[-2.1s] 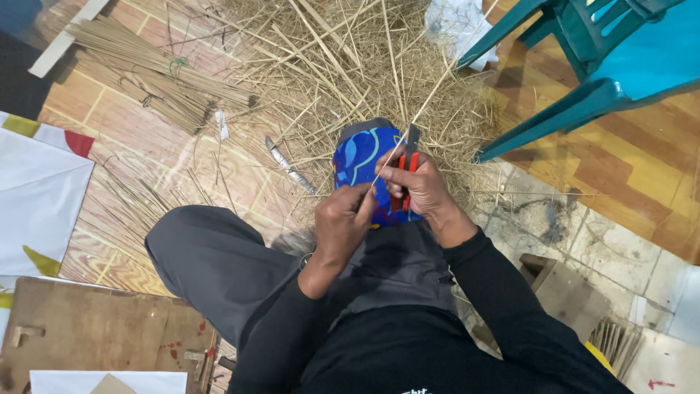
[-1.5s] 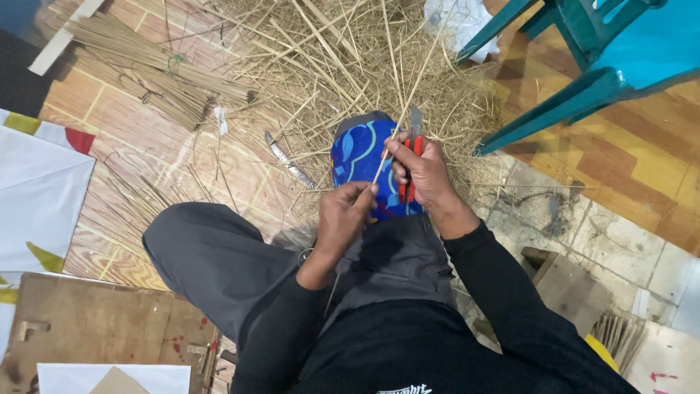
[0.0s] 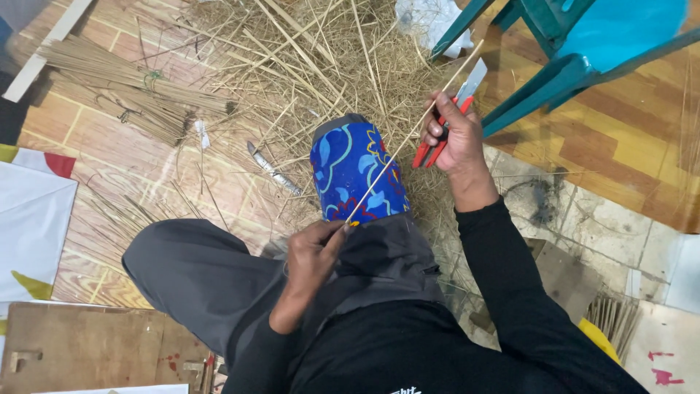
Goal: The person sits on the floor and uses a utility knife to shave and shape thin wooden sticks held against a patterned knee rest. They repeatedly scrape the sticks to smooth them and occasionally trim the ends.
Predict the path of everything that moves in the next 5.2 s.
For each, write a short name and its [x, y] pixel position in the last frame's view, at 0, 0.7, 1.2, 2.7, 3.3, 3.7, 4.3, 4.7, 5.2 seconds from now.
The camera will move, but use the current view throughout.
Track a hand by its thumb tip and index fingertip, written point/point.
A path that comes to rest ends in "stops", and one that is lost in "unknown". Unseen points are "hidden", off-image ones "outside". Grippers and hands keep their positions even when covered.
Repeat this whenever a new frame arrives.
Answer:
red utility knife: [451, 114] [415, 138] [387, 179] [376, 180] [369, 177] stops
thin wooden stick: [407, 140] [382, 146] [331, 178] [356, 167] [357, 163] [354, 172] [350, 177] [349, 179] [347, 183]
left hand: [345, 228]/[347, 223] [339, 203]/[341, 200] [301, 186]/[302, 186] [350, 189]/[356, 193] [350, 192]/[355, 195] [343, 209]/[348, 213] [336, 229]/[342, 230] [330, 254]/[335, 253] [326, 263]/[332, 263]
right hand: [439, 95]/[434, 96] [398, 121]/[399, 124] [378, 172]/[364, 166] [370, 181]/[361, 171] [363, 181]/[354, 175] [362, 180]/[354, 173] [360, 183]/[355, 173] [358, 184]/[356, 177] [357, 185]/[357, 180]

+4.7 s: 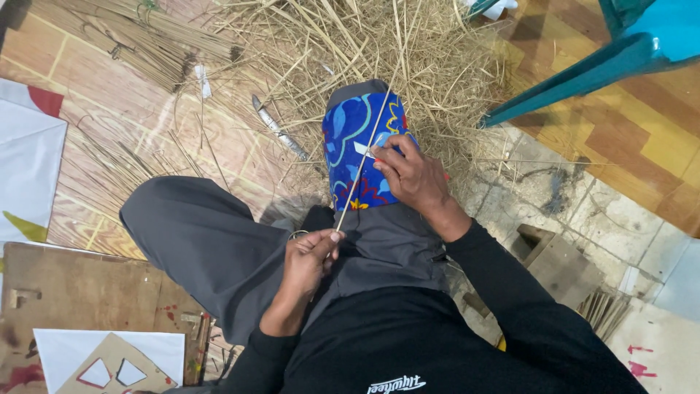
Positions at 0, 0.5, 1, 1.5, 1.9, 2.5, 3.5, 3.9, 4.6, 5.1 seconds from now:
red utility knife: [388, 158] [388, 160] [413, 152] [399, 144] [397, 138] [399, 146] [394, 145] [392, 148] [405, 144] [387, 168]
thin wooden stick: [365, 155] [363, 161] [355, 139] [385, 119] [387, 102] [364, 160] [353, 189] [358, 180] [325, 198] [301, 161]
left hand: [337, 235]/[343, 234] [333, 245]/[339, 245] [318, 270]/[326, 268] [317, 273]/[321, 267] [324, 263]/[325, 253] [366, 159]/[369, 161] [353, 194]/[356, 194] [357, 183]/[360, 183] [326, 212]/[325, 205] [264, 165]/[272, 171]
right hand: [376, 164]/[374, 155] [375, 165]/[375, 159] [392, 149]/[388, 141] [381, 126]/[375, 133] [375, 130]/[374, 123] [388, 148]/[385, 138] [383, 148]/[376, 138] [380, 154]/[373, 143] [381, 144]/[380, 136] [381, 166]/[362, 155]

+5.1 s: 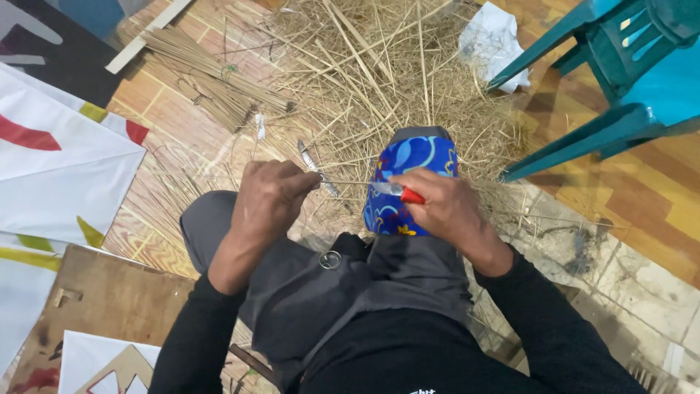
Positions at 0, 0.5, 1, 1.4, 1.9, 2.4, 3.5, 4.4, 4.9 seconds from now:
red utility knife: [411, 195] [392, 147] [379, 165] [372, 179] [372, 198] [366, 203] [372, 177] [401, 149] [419, 143]
thin wooden stick: [341, 183] [343, 135] [359, 149] [350, 152] [330, 144] [331, 147] [350, 138] [358, 146] [341, 143]
left hand: [312, 183]/[316, 189] [317, 112]/[320, 107] [357, 136]/[355, 128] [341, 113]/[339, 107] [304, 87]/[300, 82] [312, 86]/[310, 83] [347, 105]/[344, 100] [338, 113]/[336, 112] [365, 137]/[365, 138]
right hand: [406, 194]/[391, 182] [366, 138]/[368, 139] [358, 155]/[361, 157] [353, 171]/[355, 173] [351, 194]/[353, 195] [350, 204]/[351, 201] [351, 172]/[356, 168] [383, 149]/[383, 147] [404, 127]/[406, 129]

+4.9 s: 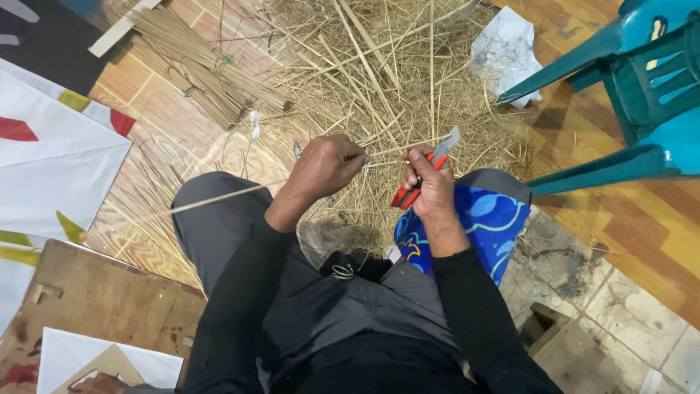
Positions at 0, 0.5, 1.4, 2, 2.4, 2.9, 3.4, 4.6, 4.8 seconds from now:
red utility knife: [427, 169] [402, 177] [491, 142] [468, 149] [465, 147] [463, 148] [460, 148] [381, 196] [376, 200]
thin wooden stick: [341, 163] [305, 198] [414, 130] [413, 138] [406, 135] [406, 134] [406, 133] hidden hidden
left hand: [368, 160]/[369, 160] [383, 164]/[383, 163] [243, 180]/[242, 174] [280, 179]/[274, 169] [276, 170]/[273, 160] [275, 167]/[272, 157] [263, 161]/[267, 153] unknown
right hand: [411, 150]/[413, 151] [393, 157]/[396, 161] [516, 111]/[507, 108] [482, 114]/[472, 114] [479, 113]/[470, 116] [474, 114]/[466, 118] [471, 115]/[463, 117] [359, 188]/[355, 193] [355, 209]/[355, 212]

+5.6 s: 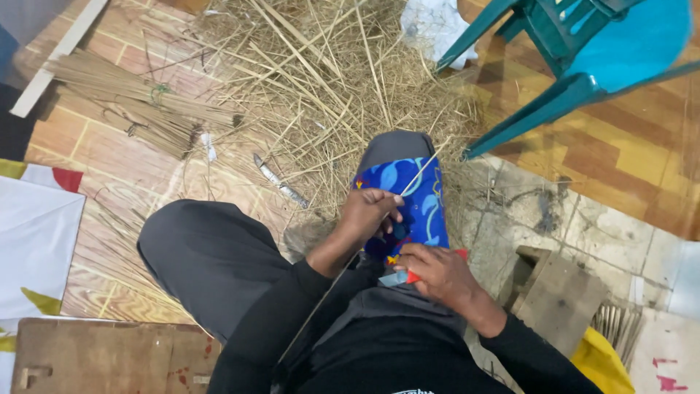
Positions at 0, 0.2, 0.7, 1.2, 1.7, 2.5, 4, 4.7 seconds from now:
red utility knife: [419, 273] [453, 234] [426, 210] [413, 205] [407, 204] [429, 203] [440, 177] [407, 195]
thin wooden stick: [359, 251] [357, 261] [352, 270] [348, 272] [351, 271] [355, 252] [352, 262] [349, 253]
left hand: [397, 198]/[398, 201] [396, 206]/[398, 212] [378, 224]/[381, 230] [375, 228]/[378, 233] [374, 233]/[378, 237] [369, 233]/[368, 235] [363, 245]/[366, 248] [366, 216]/[369, 225]
right hand: [408, 270]/[401, 261] [428, 235]/[436, 208] [400, 216]/[423, 167] [384, 217]/[410, 166] [378, 223]/[407, 163] [408, 193]/[403, 183] [416, 169]/[416, 159] [395, 195]/[397, 175]

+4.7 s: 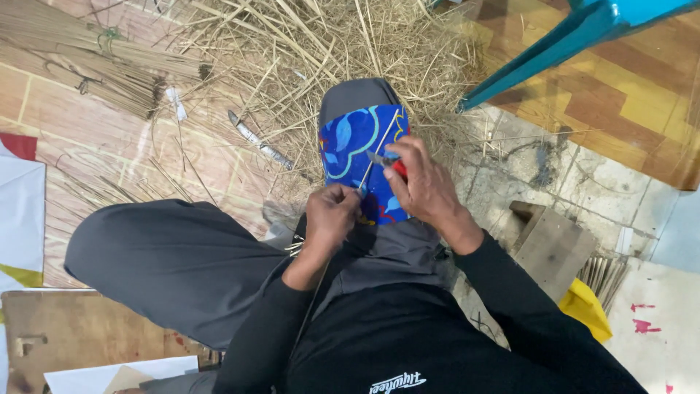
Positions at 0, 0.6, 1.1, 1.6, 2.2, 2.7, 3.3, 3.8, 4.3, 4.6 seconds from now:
thin wooden stick: [339, 232] [343, 218] [341, 219] [337, 227] [318, 272] [327, 244] [323, 248] [327, 250] [319, 266] [315, 280]
left hand: [356, 191]/[360, 201] [362, 172]/[363, 184] [360, 174]/[361, 187] [353, 185]/[356, 196] [335, 231]/[335, 243] [343, 206]/[344, 213] [340, 210]/[340, 219] [341, 215]/[343, 224] [333, 230]/[336, 235] [329, 243]/[331, 249]
right hand: [387, 169]/[389, 146] [380, 179]/[370, 163] [379, 177]/[372, 161] [377, 175]/[370, 159] [385, 164]/[380, 150] [383, 166]/[376, 152] [379, 166]/[373, 151] [378, 165]/[371, 150] [379, 164]/[372, 153] [384, 157]/[379, 148]

